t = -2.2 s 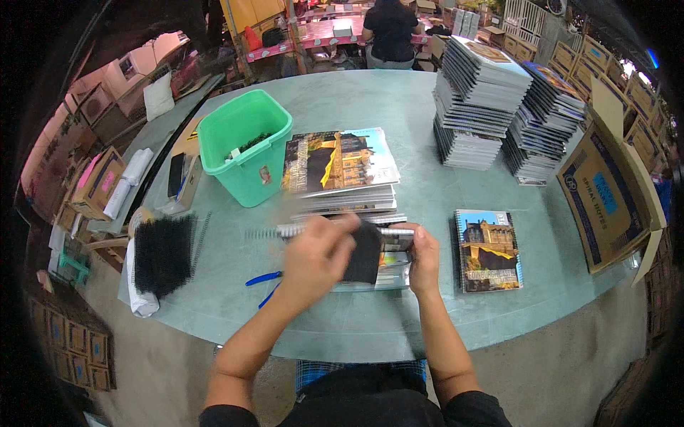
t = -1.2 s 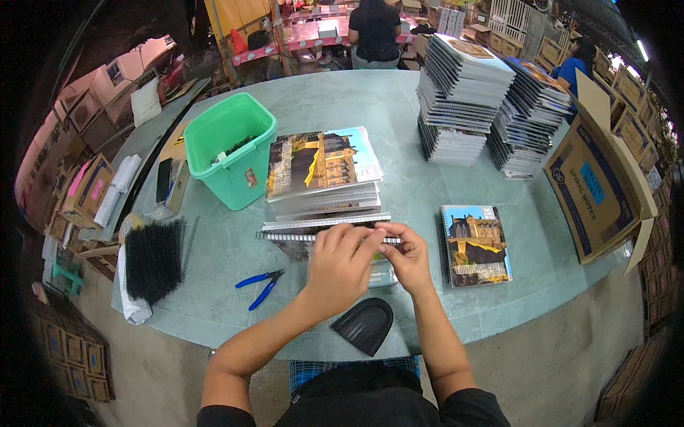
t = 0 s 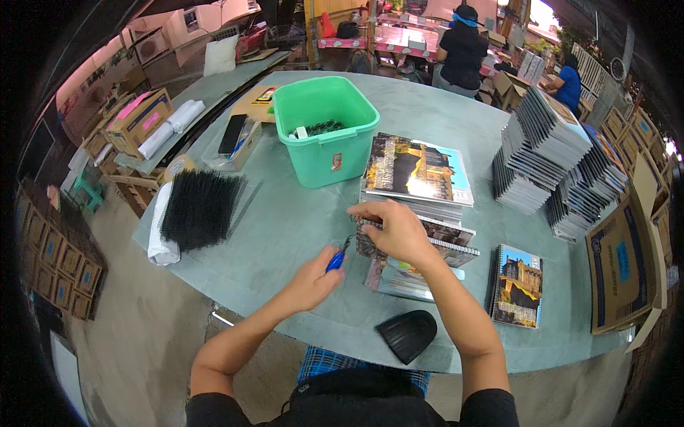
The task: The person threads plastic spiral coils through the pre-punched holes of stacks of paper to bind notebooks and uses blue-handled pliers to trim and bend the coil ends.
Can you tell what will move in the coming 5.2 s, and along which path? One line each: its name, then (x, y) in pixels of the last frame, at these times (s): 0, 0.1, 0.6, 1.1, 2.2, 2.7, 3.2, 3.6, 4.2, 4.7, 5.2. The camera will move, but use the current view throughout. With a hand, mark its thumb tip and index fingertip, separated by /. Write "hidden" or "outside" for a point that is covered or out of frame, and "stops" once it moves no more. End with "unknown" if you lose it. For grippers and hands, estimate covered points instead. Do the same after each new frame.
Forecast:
blue-handled pliers: (338, 257) (341, 248) (337, 249) (347, 245) (326, 266) stops
notebook with castle cover: (417, 251) (416, 252) (416, 254) (415, 257) (541, 225) (509, 289) (517, 289) stops
notebook with castle cover: (440, 228) (440, 228) (440, 228) (440, 228) (440, 228) (440, 228) (440, 228) (440, 228) (410, 237) stops
black spiral coil: (419, 237) (418, 242) (415, 247) (417, 251) (536, 235) (486, 285) (494, 286) (500, 283) stops
black spiral coil: hidden hidden hidden hidden hidden hidden hidden hidden (277, 228) (280, 241) (272, 265)
left hand: (337, 278)/(340, 261) (343, 266)/(345, 250) (338, 256)/(332, 248) (351, 260)/(348, 249) (324, 275)/(321, 255) (322, 275)/(319, 256) (287, 251)/(280, 239) (230, 225)/(224, 220) (264, 241)/(257, 242) (266, 265)/(258, 267) (259, 236)/(255, 233)
right hand: (369, 231)/(356, 213) (368, 237)/(351, 223) (363, 239)/(351, 230) (363, 236)/(364, 223) (567, 270)/(571, 252) (536, 288)/(537, 278) (493, 247)/(500, 241) (482, 234)/(484, 218) (383, 231)/(381, 211) (389, 230)/(383, 217) (381, 227)/(380, 210)

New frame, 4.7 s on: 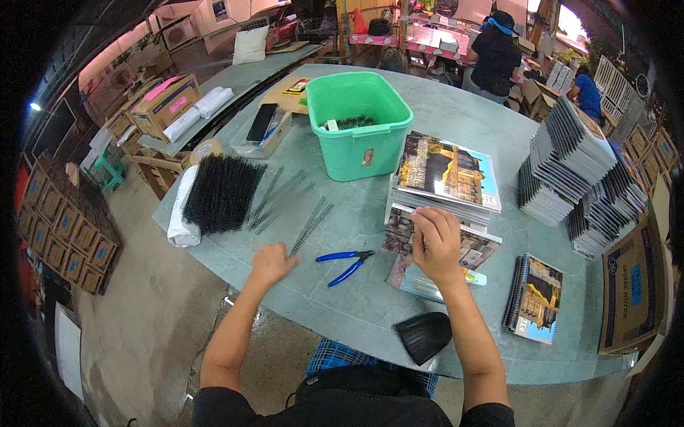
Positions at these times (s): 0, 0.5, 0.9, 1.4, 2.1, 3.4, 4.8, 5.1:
black rubber pad: (423, 336) (423, 336) (423, 336) (423, 336) (423, 336) (404, 255) (406, 280) (403, 281)
black spiral coil: hidden (286, 206) (329, 207) (338, 223) (360, 220) (358, 221) (401, 204) (401, 204)
black spiral coil: (310, 231) (327, 245) stops
left hand: (289, 255)/(280, 255) (285, 225)/(280, 222) (360, 210)/(360, 197) (378, 222)/(377, 216) (406, 297)/(400, 285) (395, 251)/(406, 238) (399, 264)/(408, 243) (397, 265)/(404, 244)
right hand: (417, 229)/(414, 216) (410, 226)/(411, 208) (387, 223)/(403, 217) (384, 231)/(392, 223) (392, 226)/(394, 212) (440, 248)/(438, 238) unknown

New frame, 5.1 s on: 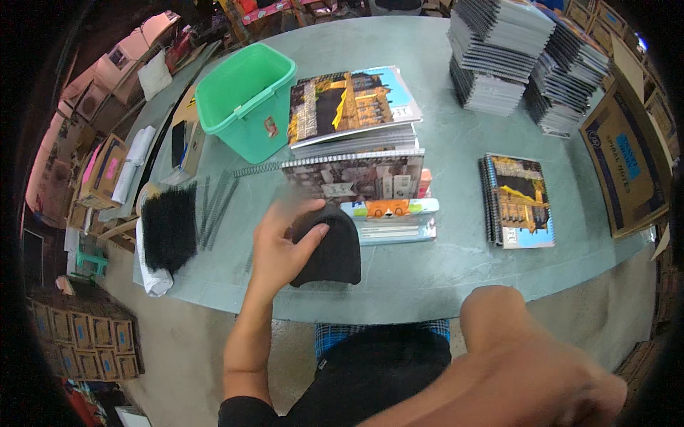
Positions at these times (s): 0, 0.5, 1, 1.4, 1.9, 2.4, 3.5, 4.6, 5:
black rubber pad: (328, 247) (329, 249) (280, 194) (359, 243) (380, 224) (394, 276) (387, 280) stops
blue-handled pliers: (286, 241) (286, 241) (286, 241) (286, 241) (286, 241) (286, 241) (286, 241) (282, 217) (271, 212)
notebook with castle cover: (355, 177) (355, 177) (366, 179) (357, 185) (354, 183) (351, 192) (353, 198) (367, 181) (360, 185)
black spiral coil: (297, 163) (297, 163) (337, 167) (348, 175) (350, 169) (345, 182) (348, 192) (363, 163) (364, 178)
left hand: (323, 229)/(319, 204) (325, 235)/(322, 210) (308, 204)/(302, 182) (346, 217)/(350, 197) (364, 206)/(369, 188) (388, 248)/(390, 231) (424, 192)/(422, 180) (298, 233)/(299, 220) (296, 214)/(290, 213)

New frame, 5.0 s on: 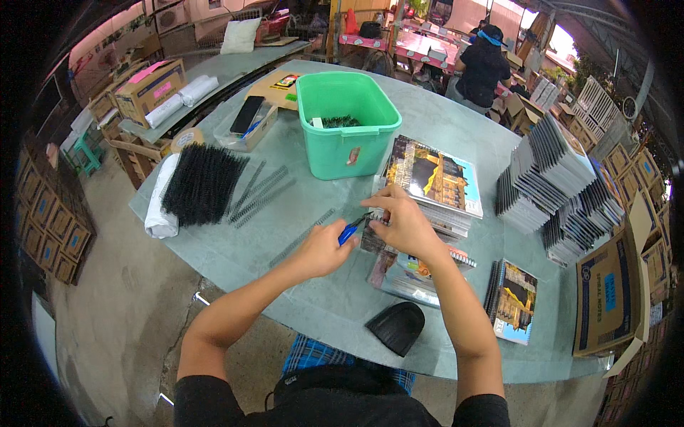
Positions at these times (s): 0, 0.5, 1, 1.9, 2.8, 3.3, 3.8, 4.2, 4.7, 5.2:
blue-handled pliers: (349, 231) (349, 241) (323, 265) (334, 264) stops
notebook with castle cover: (417, 243) (418, 243) (405, 262) (516, 302) stops
batch of unbound notebooks: (432, 177) (432, 177) (432, 177) (432, 177) (432, 177) (432, 177) (432, 177) (438, 179) (440, 185) (443, 191)
black spiral coil: (421, 239) (422, 242) (405, 271) (497, 294) (508, 289) stops
left hand: (358, 241)/(348, 237) (362, 250)/(354, 233) (331, 277)/(330, 262) (323, 268)/(317, 242) (309, 229)/(314, 222) (317, 240)/(322, 199) (349, 281)/(352, 271) (353, 298)/(358, 286) (360, 297)/(365, 282) (412, 208)/(406, 176)
right hand: (376, 223)/(369, 211) (373, 208)/(377, 186) (409, 269)/(419, 249) (489, 300)/(498, 287) (473, 258)/(439, 246) (349, 264)/(347, 237) (389, 193)/(386, 173) (400, 185)/(388, 168) (411, 184)/(410, 175) (500, 240)/(512, 216)

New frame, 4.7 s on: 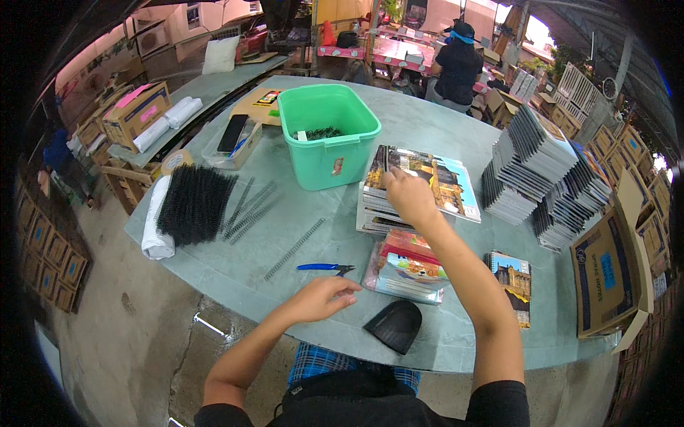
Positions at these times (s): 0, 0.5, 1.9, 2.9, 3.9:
black rubber pad: (394, 326) (394, 326) (394, 326) (394, 326) (354, 231)
notebook with castle cover: hidden (423, 202) (427, 252) (426, 252) (413, 250)
batch of unbound notebooks: (421, 185) (422, 189) (430, 231) stops
black spiral coil: (294, 249) (294, 249) (315, 214) (344, 233) (363, 231)
left hand: (354, 299)/(358, 285) (394, 208)/(386, 179) (341, 224)/(342, 211) (370, 233)/(366, 229) (360, 256)/(368, 225)
right hand: (393, 187)/(391, 178) (484, 230)/(492, 205) (370, 241)/(385, 237) (385, 243)/(382, 234) (425, 251)/(431, 246)

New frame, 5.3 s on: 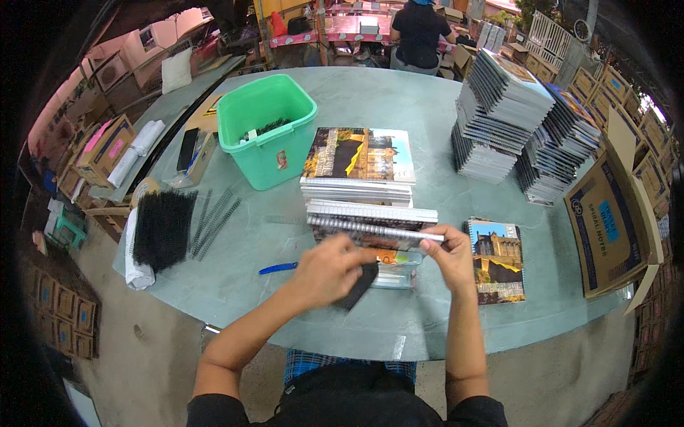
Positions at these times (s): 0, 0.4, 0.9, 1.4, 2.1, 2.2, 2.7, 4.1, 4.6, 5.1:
black rubber pad: (356, 283) (366, 239) (397, 252) (396, 320) (386, 319) stops
blue-handled pliers: (281, 269) (281, 269) (281, 269) (281, 269) (281, 269) (281, 269) (291, 273) (291, 256) (270, 272) (283, 273)
notebook with castle cover: (374, 236) (383, 241) (376, 234) (367, 243) (369, 239) (370, 239) (368, 235) (375, 239) (358, 228) (511, 158)
black spiral coil: (337, 224) (329, 225) (348, 224) (360, 232) (366, 230) (366, 229) (363, 228) (377, 231) (354, 218) (513, 138)
left hand: (356, 267)/(367, 248) (368, 247)/(375, 227) (388, 257)/(400, 239) (402, 302)/(407, 289) (433, 259)/(436, 244) (433, 258)/(437, 243) (288, 286)/(296, 260) (317, 264)/(316, 265) (287, 281)/(289, 271) (291, 279)/(290, 271)
right hand: (419, 246)/(420, 236) (419, 242)/(416, 234) (446, 230)/(416, 228) (422, 245)/(412, 238) (422, 254)/(417, 254) (421, 255)/(417, 254) (392, 238)/(388, 226) (323, 234)/(328, 218) (341, 215)/(356, 204) (537, 201)/(537, 189)

